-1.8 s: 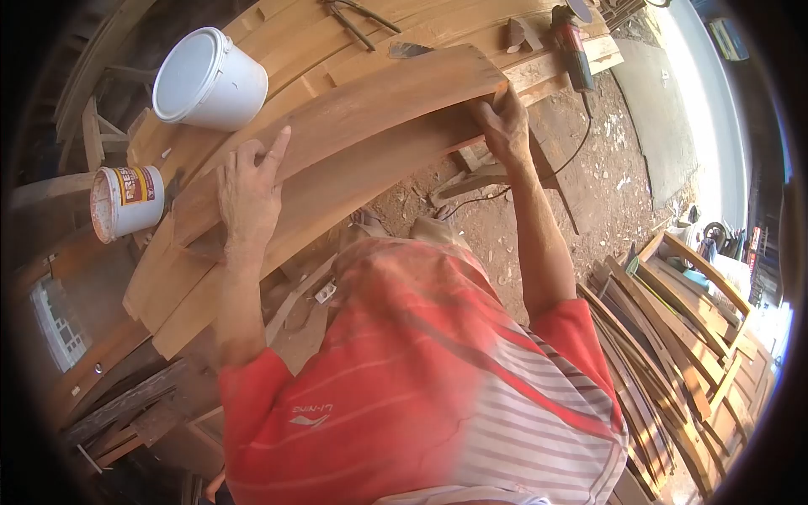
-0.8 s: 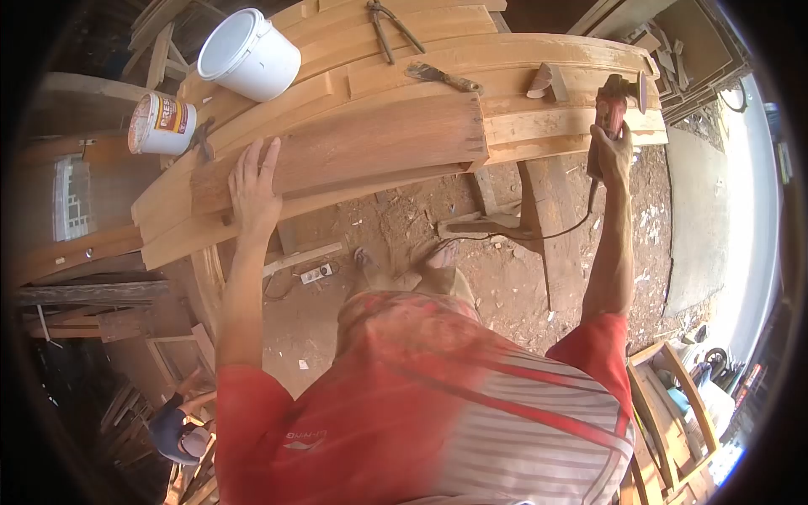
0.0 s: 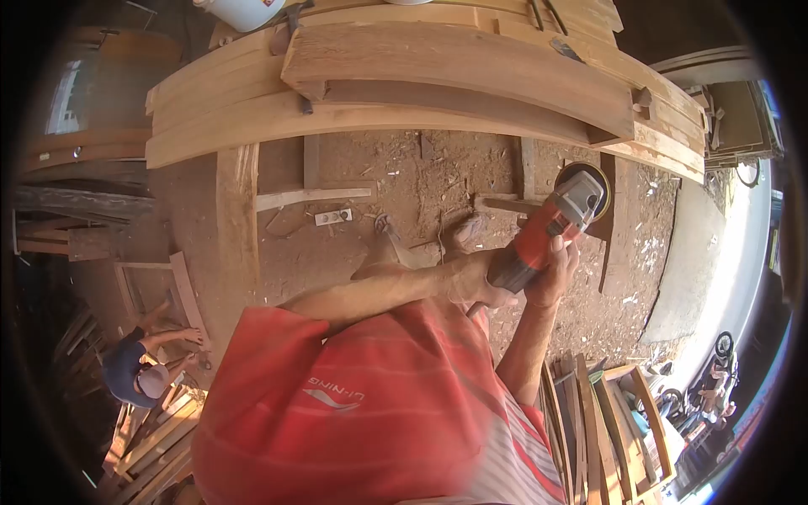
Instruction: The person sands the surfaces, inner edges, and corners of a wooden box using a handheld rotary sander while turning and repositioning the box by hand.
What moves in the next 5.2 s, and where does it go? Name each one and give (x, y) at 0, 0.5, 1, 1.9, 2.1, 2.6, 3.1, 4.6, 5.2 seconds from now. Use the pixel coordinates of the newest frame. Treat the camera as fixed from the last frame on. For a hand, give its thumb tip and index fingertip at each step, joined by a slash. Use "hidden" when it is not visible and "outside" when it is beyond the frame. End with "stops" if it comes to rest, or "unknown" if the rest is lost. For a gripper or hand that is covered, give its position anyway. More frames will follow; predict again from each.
red handheld rotary sander: (545, 230) (464, 336) (444, 290) (172, 142) (164, 140) (196, 124) (223, 111) (494, 103) (652, 172)
left hand: (512, 304)/(523, 274) (483, 309)/(473, 264) (469, 290)/(457, 241) (313, 163)/(328, 140) (314, 158)/(335, 139) (338, 145)/(348, 143) (332, 145)/(341, 139) (501, 164)/(493, 161) (574, 188)/(558, 177)
right hand: (559, 237)/(551, 212) (487, 233)/(470, 216) (442, 218)/(448, 210) (302, 143)/(331, 141) (311, 140)/(344, 140) (322, 135)/(357, 136) (311, 135)/(352, 134) (478, 151)/(494, 155) (554, 174)/(560, 169)

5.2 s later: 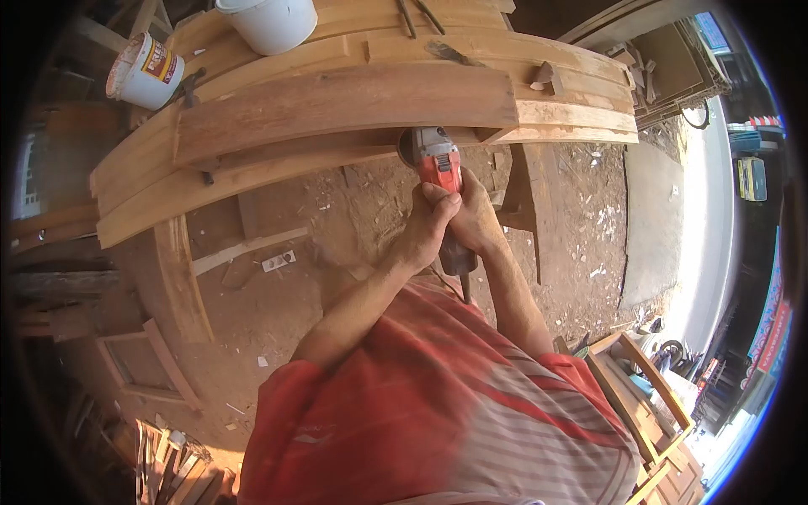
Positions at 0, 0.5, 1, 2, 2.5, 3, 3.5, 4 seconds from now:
red handheld rotary sander: (443, 183) (475, 179) (471, 181) (417, 182) (322, 192) (294, 189) (295, 192) (426, 224)
left hand: (453, 196)/(442, 186) (484, 194)/(477, 195) (475, 201)/(470, 206) (415, 196)/(417, 195) (318, 207)/(328, 210) (285, 205)/(293, 209) (288, 209)/(297, 208) (375, 211)/(369, 183)
right hand: (426, 187)/(442, 177) (465, 184)/(478, 172) (462, 195)/(474, 179) (399, 183)/(425, 186) (303, 198)/(342, 192) (271, 194)/(310, 192) (274, 199)/(310, 197) (413, 221)/(433, 209)

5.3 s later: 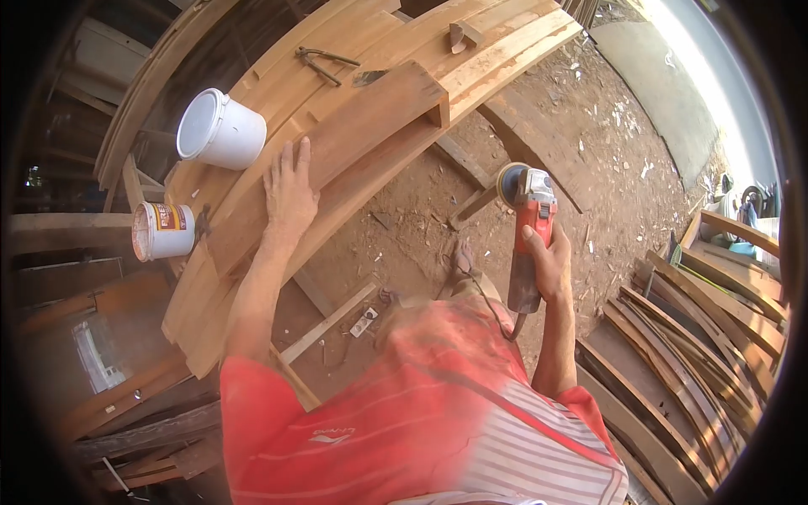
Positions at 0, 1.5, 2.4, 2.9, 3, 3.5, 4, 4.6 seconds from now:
long wooden box: (328, 157) (328, 170) (321, 178) stops
red handheld rotary sander: (532, 230) (533, 235) (427, 245) (325, 281) (314, 289) (293, 303) (291, 293) (316, 259)
left hand: (315, 191)/(305, 140) (301, 209)/(282, 203) (273, 177)/(269, 189) (317, 312)/(326, 305) (309, 317)/(323, 305) (295, 314)/(298, 298) (292, 301)/(301, 292) (320, 266)/(333, 254)
right hand: (526, 229)/(531, 222) (523, 237)/(532, 223) (417, 263)/(429, 234) (320, 298)/(328, 273) (308, 306)/(317, 283) (289, 315)/(302, 293) (283, 307)/(299, 286) (309, 269)/(328, 253)

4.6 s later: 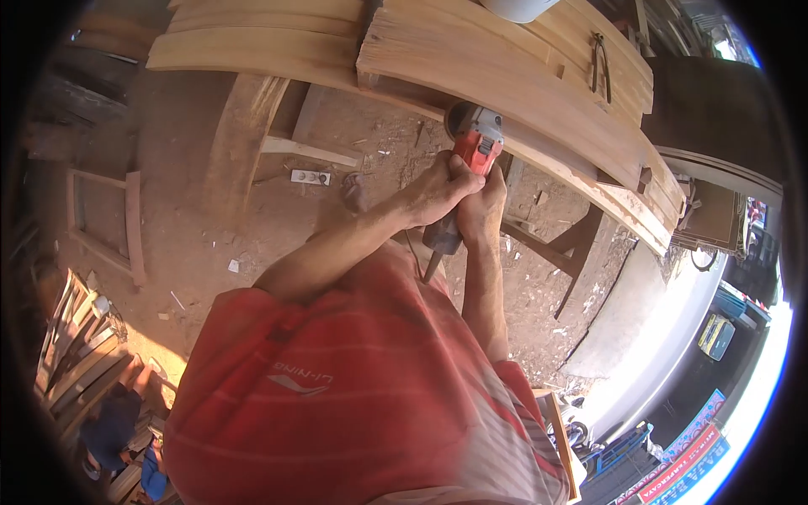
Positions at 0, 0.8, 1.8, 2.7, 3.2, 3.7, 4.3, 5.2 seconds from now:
long wooden box: (505, 82) (505, 82) (505, 82) (505, 82) (505, 82) (531, 86) (621, 11) (449, 53)
red handheld rotary sander: (470, 162) (585, 211) (521, 182) (425, 146) (562, 256) (580, 312) (600, 315) (600, 306)
left hand: (479, 181)/(487, 182) (595, 233)/(592, 220) (529, 200)/(522, 191) (438, 161)/(443, 154) (542, 185)/(555, 131) (565, 121)/(613, 125) unknown
right hand: (456, 159)/(471, 165) (582, 209)/(579, 207) (510, 186)/(517, 185) (407, 154)/(434, 149) (564, 247)/(556, 247) (587, 313)/(580, 306) (610, 316)/(601, 309) (610, 307)/(603, 301)

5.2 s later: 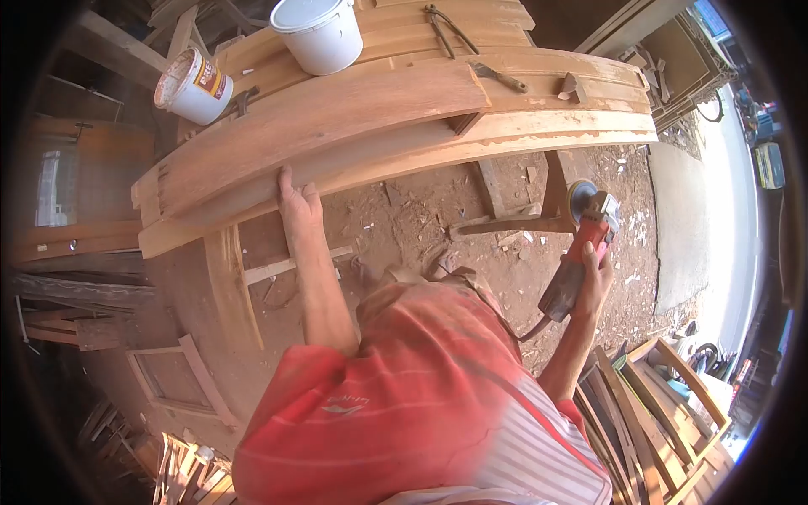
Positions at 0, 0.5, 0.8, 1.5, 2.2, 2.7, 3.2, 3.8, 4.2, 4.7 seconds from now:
long wooden box: (316, 136) (386, 135) (383, 129) (388, 145) (388, 131) stops
red handheld rotary sander: (583, 247) (579, 253) (589, 258) (571, 250) (422, 242) (303, 242) (297, 243) (330, 229) (363, 218) (454, 191)
left hand: (283, 166)/(282, 160) (361, 165)/(353, 156) (359, 156)/(358, 153) (366, 164)/(378, 180) (369, 255)/(382, 252) (304, 264)/(316, 246) (294, 258)/(310, 245) (325, 241)/(343, 238) (361, 223)/(374, 224) (461, 193)/(467, 195)
right hand: (591, 242)/(587, 239) (583, 251)/(582, 243) (595, 256)/(593, 247) (575, 245)/(573, 239) (407, 248)/(424, 231) (293, 253)/(315, 235) (281, 252)/(307, 239) (317, 238)/(344, 228) (345, 226)/(373, 215) (442, 193)/(458, 188)

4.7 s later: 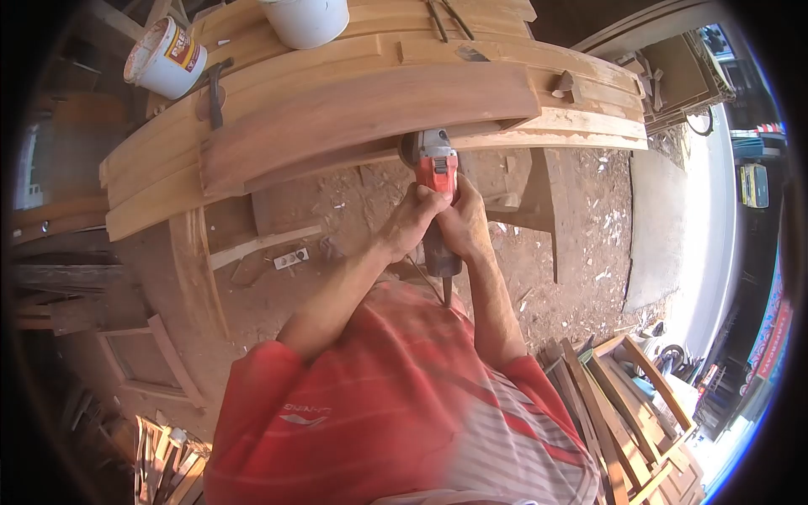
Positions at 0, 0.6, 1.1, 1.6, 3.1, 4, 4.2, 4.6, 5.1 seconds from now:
long wooden box: (372, 116) (372, 116) (372, 116) (372, 116) (372, 71) (376, 86) (374, 109) (366, 108) (366, 108)
red handheld rotary sander: (437, 187) (489, 175) (482, 179) (359, 206) (551, 300) (545, 300) (525, 280) (440, 236) (275, 210)
left hand: (445, 191)/(451, 191) (502, 185)/(507, 187) (493, 192)/(495, 200) (361, 215)/(372, 205) (377, 69)/(365, 37) (364, 45)/(338, 56) (381, 71)/(347, 77) (323, 99)/(314, 114) (261, 235)/(284, 214)
right hand: (425, 189)/(442, 183) (477, 179)/(487, 178) (471, 184)/(482, 180) (344, 220)/(368, 199) (547, 300)/(550, 293) (541, 301)/(547, 294) (517, 284)/(527, 271) (429, 241)/(440, 225) (262, 222)/(288, 204)

